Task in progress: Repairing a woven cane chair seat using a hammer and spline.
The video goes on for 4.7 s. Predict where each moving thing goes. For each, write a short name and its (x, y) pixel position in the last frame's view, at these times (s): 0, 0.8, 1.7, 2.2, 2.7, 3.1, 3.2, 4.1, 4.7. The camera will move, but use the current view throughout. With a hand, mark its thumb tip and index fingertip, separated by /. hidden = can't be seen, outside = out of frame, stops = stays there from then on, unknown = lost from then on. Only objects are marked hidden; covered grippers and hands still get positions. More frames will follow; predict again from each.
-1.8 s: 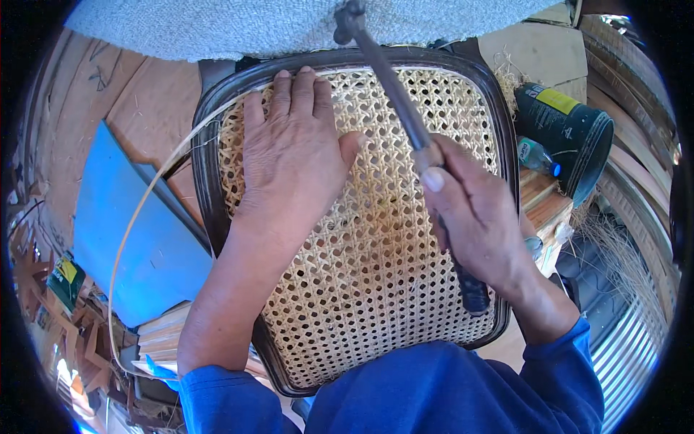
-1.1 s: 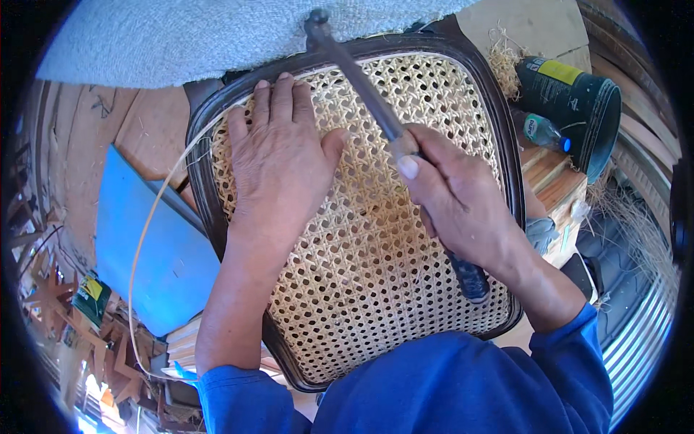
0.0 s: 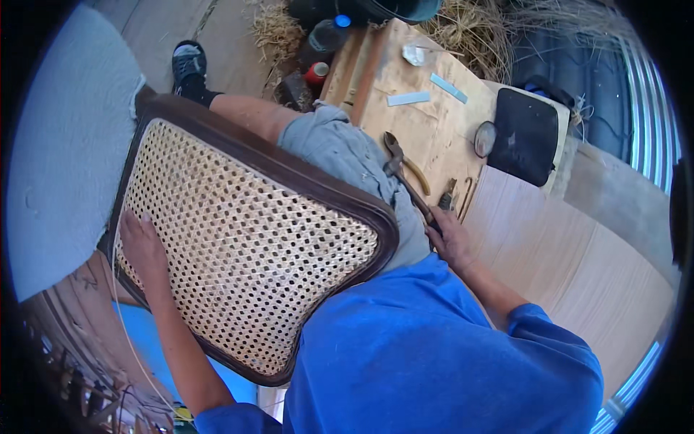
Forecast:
pliers with tan handles: (403, 161) (435, 153) (136, 162) (142, 164) (141, 165) (127, 153) (140, 172) (324, 213) (450, 144)
left hand: (142, 218)/(127, 210) (150, 210)/(131, 208) (146, 201)/(128, 199) (147, 200)/(127, 200) (145, 201)/(128, 200) (146, 199)/(128, 200) (145, 204)/(126, 202) (264, 230)/(258, 208) (151, 243)/(150, 234)
right hand: (429, 228)/(431, 209) (444, 144)/(437, 144) (160, 144)/(152, 136) (162, 145)/(151, 134) (172, 159)/(149, 137) (145, 154)/(136, 140) (162, 154)/(147, 145) (377, 227)/(352, 202) (419, 182)/(420, 166)

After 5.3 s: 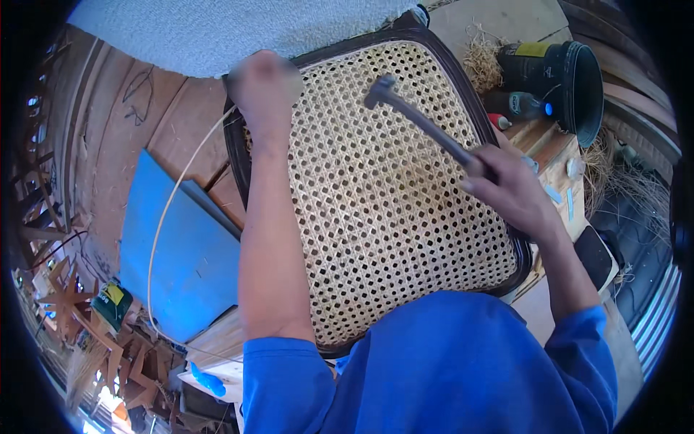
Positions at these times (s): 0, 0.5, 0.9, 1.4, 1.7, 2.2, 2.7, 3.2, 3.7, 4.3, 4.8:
hammer with dark wrapped handle: (461, 155) (387, 105) (382, 101) (388, 102) (398, 101) (395, 101) (393, 100) (393, 101) (388, 110) (400, 129) (402, 128)
left hand: (276, 59)/(275, 57) (278, 61)/(276, 58) (280, 60)/(277, 57) (291, 60)/(288, 57) (294, 65)/(294, 64) (291, 68)/(289, 66) (291, 67)/(290, 67) (293, 67)/(290, 66) (296, 70)/(296, 68) stops
right hand: (466, 184)/(474, 170) (385, 118)/(395, 113) (378, 112)/(386, 111) (382, 110)/(391, 118) (393, 107)/(397, 119) (387, 108)/(396, 121) (387, 108)/(395, 119) (388, 109)/(396, 118) (385, 122)/(394, 125) (397, 144)/(403, 142) (398, 143)/(402, 146)

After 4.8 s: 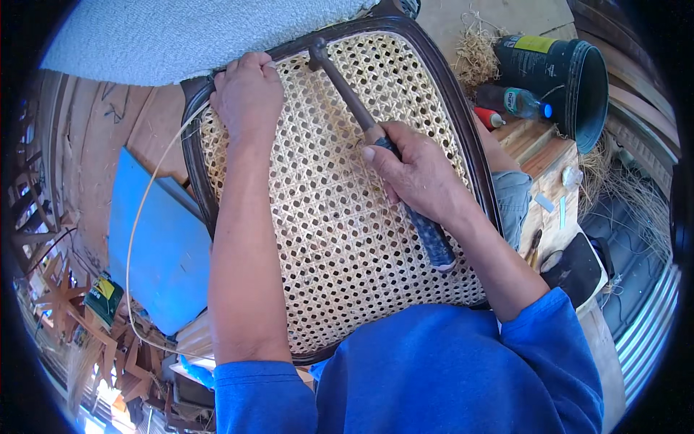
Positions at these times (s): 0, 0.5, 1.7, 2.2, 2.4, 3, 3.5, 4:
hammer with dark wrapped handle: (374, 135) (340, 111) (347, 106) (339, 103) (335, 100) (376, 119) (395, 177) (390, 188)
left hand: (263, 69)/(260, 62) (264, 70)/(262, 62) (260, 74)/(261, 63) (243, 76)/(239, 56) (246, 78)/(240, 57) (252, 71)/(252, 55) (257, 75)/(271, 48) (260, 67)/(273, 45)
right hand: (368, 153)/(375, 154) (337, 127)/(350, 127) (342, 122)/(356, 124) (335, 122)/(349, 119) (331, 121)/(343, 116) (374, 138)/(383, 127) (408, 206)/(410, 167) (404, 217)/(402, 177)

